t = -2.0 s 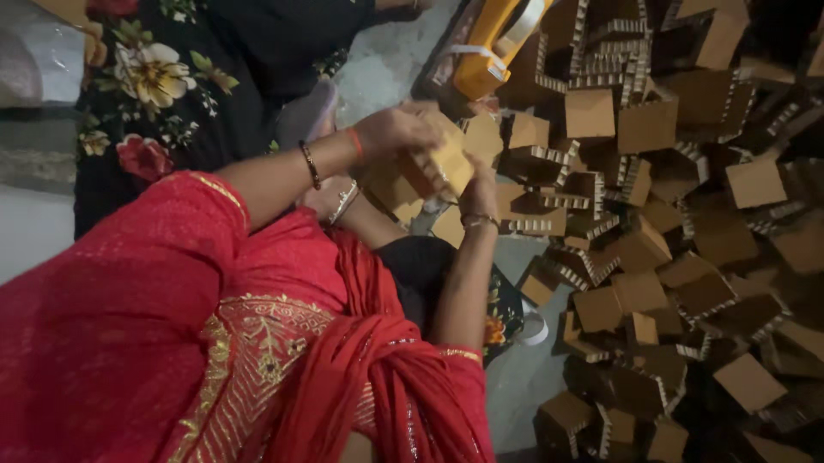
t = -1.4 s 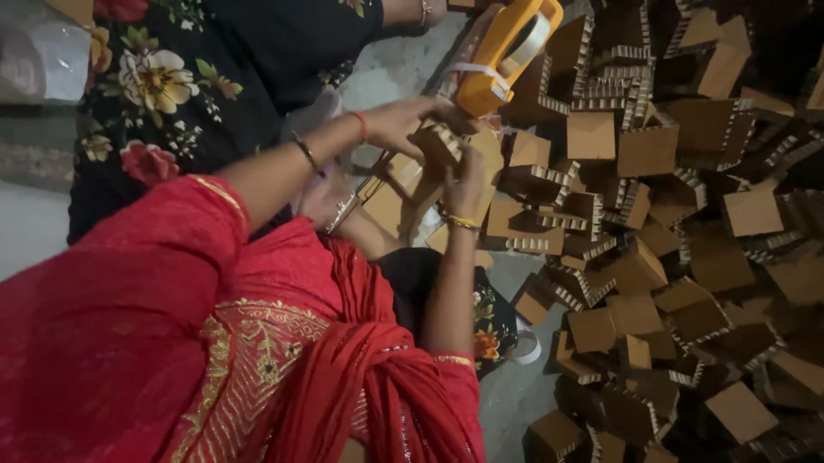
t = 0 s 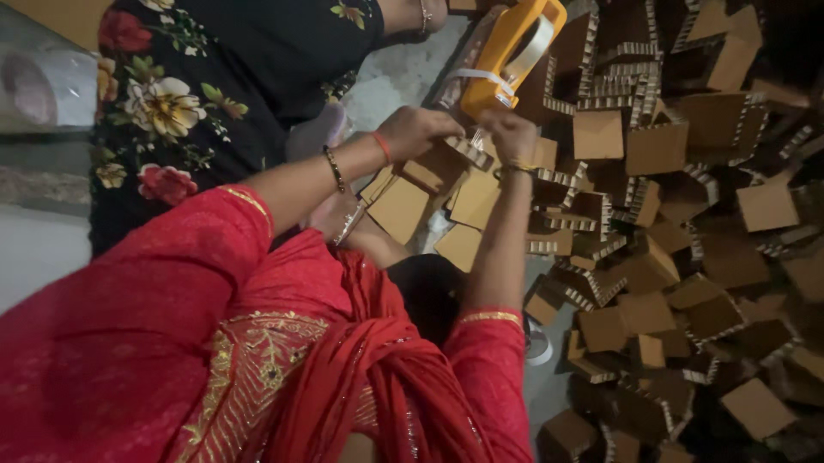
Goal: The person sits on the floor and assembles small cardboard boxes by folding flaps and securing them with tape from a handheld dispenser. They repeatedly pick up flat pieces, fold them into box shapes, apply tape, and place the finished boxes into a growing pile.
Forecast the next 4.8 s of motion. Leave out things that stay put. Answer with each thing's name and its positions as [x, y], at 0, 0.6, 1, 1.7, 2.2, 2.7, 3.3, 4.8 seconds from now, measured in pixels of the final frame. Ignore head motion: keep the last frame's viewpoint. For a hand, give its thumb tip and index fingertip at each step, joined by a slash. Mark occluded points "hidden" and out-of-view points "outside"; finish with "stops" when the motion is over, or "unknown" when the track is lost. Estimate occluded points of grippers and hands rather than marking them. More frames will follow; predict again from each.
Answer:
honeycomb cardboard corner piece: [451, 157] [463, 147] [452, 157] [474, 148] [448, 181] [463, 210] hidden hidden
honeycomb cardboard corner piece: hidden hidden outside outside outside outside outside [422, 216]
left hand: [436, 144]/[457, 135] [465, 135]/[495, 115] [439, 144]/[453, 135] [452, 134]/[457, 126] [443, 164]/[459, 153] [452, 196]/[463, 179] [406, 211]/[421, 199] [436, 162]/[450, 148]
right hand: [485, 120]/[483, 121] [451, 156]/[474, 143] [530, 111]/[520, 105] [458, 162]/[479, 155] [465, 157]/[461, 150] [497, 218]/[504, 193] outside [451, 218]/[457, 205]

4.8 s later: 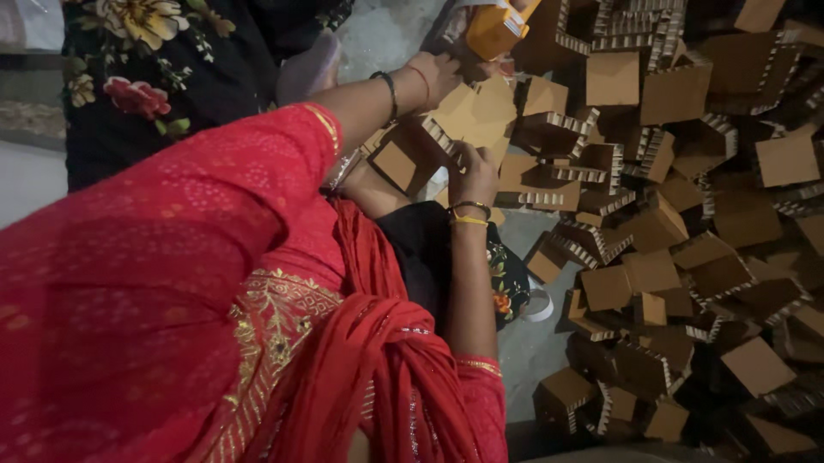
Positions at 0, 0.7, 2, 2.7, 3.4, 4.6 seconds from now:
honeycomb cardboard corner piece: [417, 150] [420, 152] [437, 122] [435, 112] [431, 118] [419, 115]
left hand: [435, 99]/[451, 84] [422, 147]/[436, 128] [431, 107]/[442, 95] [435, 87]/[441, 83] [442, 98]/[457, 99] [413, 98]/[439, 87]
right hand: [449, 160]/[456, 145] [455, 155]/[458, 147] [442, 130]/[457, 137] [462, 114]/[451, 128] [459, 90]/[463, 86] [523, 36]/[519, 34]

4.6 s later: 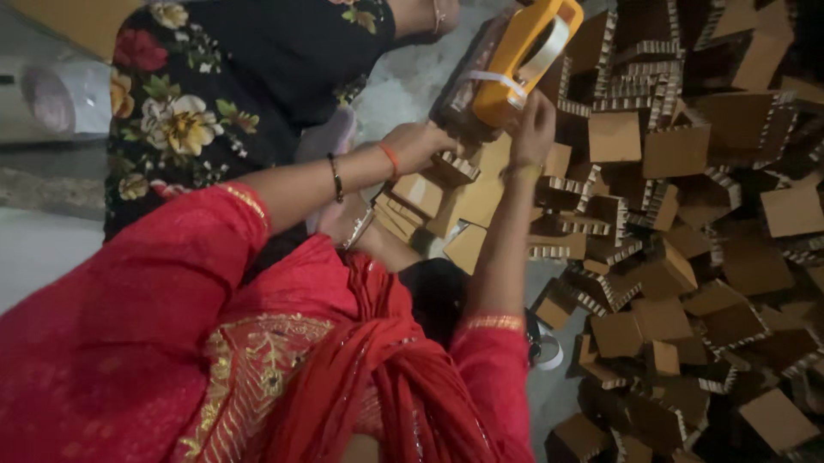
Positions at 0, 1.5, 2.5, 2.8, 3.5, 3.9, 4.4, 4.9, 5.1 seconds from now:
honeycomb cardboard corner piece: [438, 177] [432, 202] [460, 164] [457, 171] [463, 173] [458, 196] [650, 75] hidden hidden
left hand: [431, 160]/[454, 149] [448, 171]/[457, 168] [451, 155]/[466, 149] [456, 156]/[469, 147] [454, 149]/[465, 142] [449, 172]/[460, 167] [454, 173]/[456, 167] [446, 195]/[449, 187] [436, 197]/[442, 185]
right hand: [528, 103]/[524, 101] [475, 173]/[475, 170] [530, 97]/[524, 98] [497, 157]/[498, 158] [494, 123]/[489, 123] [489, 173]/[483, 166] [606, 155]/[610, 133] outside outside

